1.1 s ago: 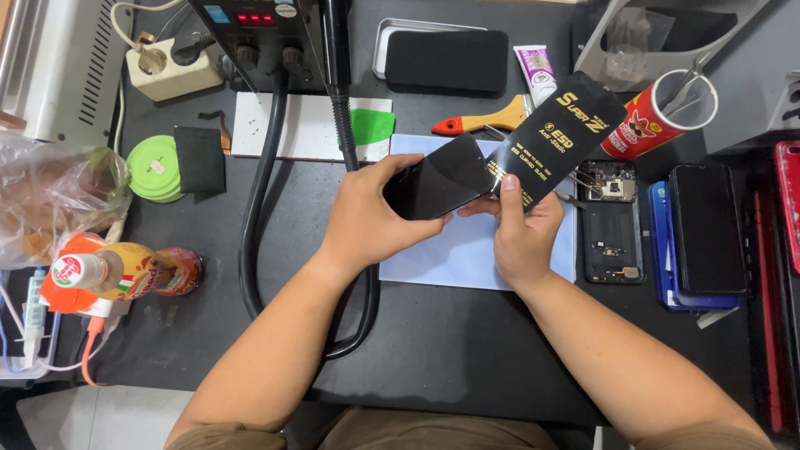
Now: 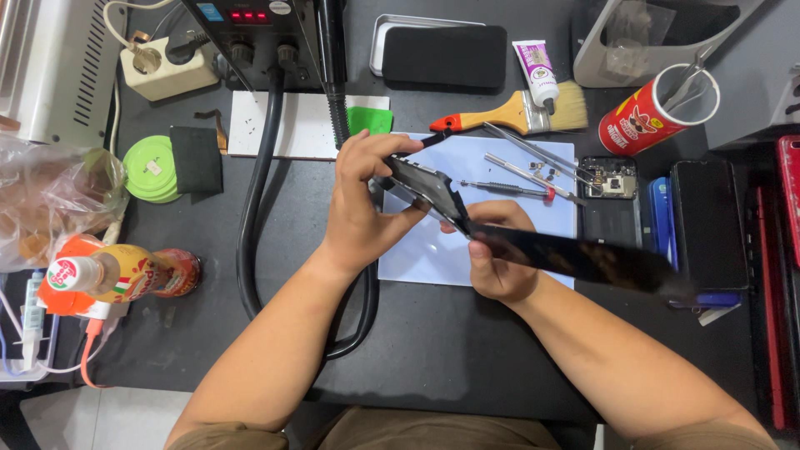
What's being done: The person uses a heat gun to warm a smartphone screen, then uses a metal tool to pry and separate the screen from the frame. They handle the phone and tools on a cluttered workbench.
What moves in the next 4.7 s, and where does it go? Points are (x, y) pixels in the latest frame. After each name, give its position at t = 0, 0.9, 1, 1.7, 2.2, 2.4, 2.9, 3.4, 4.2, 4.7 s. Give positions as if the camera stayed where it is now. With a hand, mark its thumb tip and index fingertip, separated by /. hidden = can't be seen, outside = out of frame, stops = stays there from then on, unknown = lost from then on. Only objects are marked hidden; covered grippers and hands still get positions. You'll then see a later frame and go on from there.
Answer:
black smartphone with loose screen: (425, 190) (433, 180) (432, 180) (428, 169) (436, 161) (439, 162) (436, 165) (433, 158) (421, 174) (415, 173)
black plastic card with gold lettering: (578, 260) (601, 184) (599, 182) (566, 176) (558, 132) (565, 138) (555, 151) (559, 135) (521, 203) (506, 199)
left hand: (429, 198)/(389, 168) (436, 207)/(398, 157) (435, 209)/(397, 158) (440, 204)/(390, 151) (446, 205)/(393, 151) (444, 204)/(396, 151) (447, 205)/(396, 153) (452, 209)/(398, 146) (438, 205)/(392, 161) (445, 208)/(387, 160)
right hand: (471, 241)/(463, 220) (492, 200)/(470, 192) (490, 200)/(469, 194) (467, 209)/(458, 200) (484, 186)/(472, 175) (481, 181)/(467, 179) (470, 190)/(463, 185) (473, 184)/(472, 177) (450, 217)/(458, 208) (439, 219)/(446, 205)

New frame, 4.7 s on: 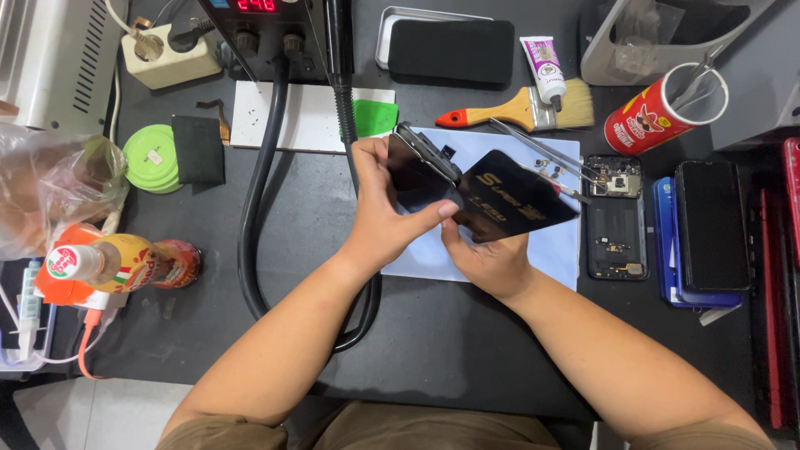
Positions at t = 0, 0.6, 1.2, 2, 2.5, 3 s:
black smartphone with loose screen: (421, 169) (420, 163) (414, 163) (408, 161) (402, 158) (411, 156)
black plastic card with gold lettering: (512, 198) (510, 185) (497, 187) (464, 196) (450, 200) (529, 176)
left hand: (451, 205)/(393, 155) (455, 195)/(391, 155) (449, 193)/(386, 154) (443, 188)/(382, 153) (437, 184)/(380, 147) (447, 193)/(381, 142)
right hand: (444, 216)/(452, 202) (445, 207)/(451, 190) (440, 215)/(444, 197) (433, 223)/(435, 207) (429, 225)/(437, 211) (480, 209)/(476, 195)

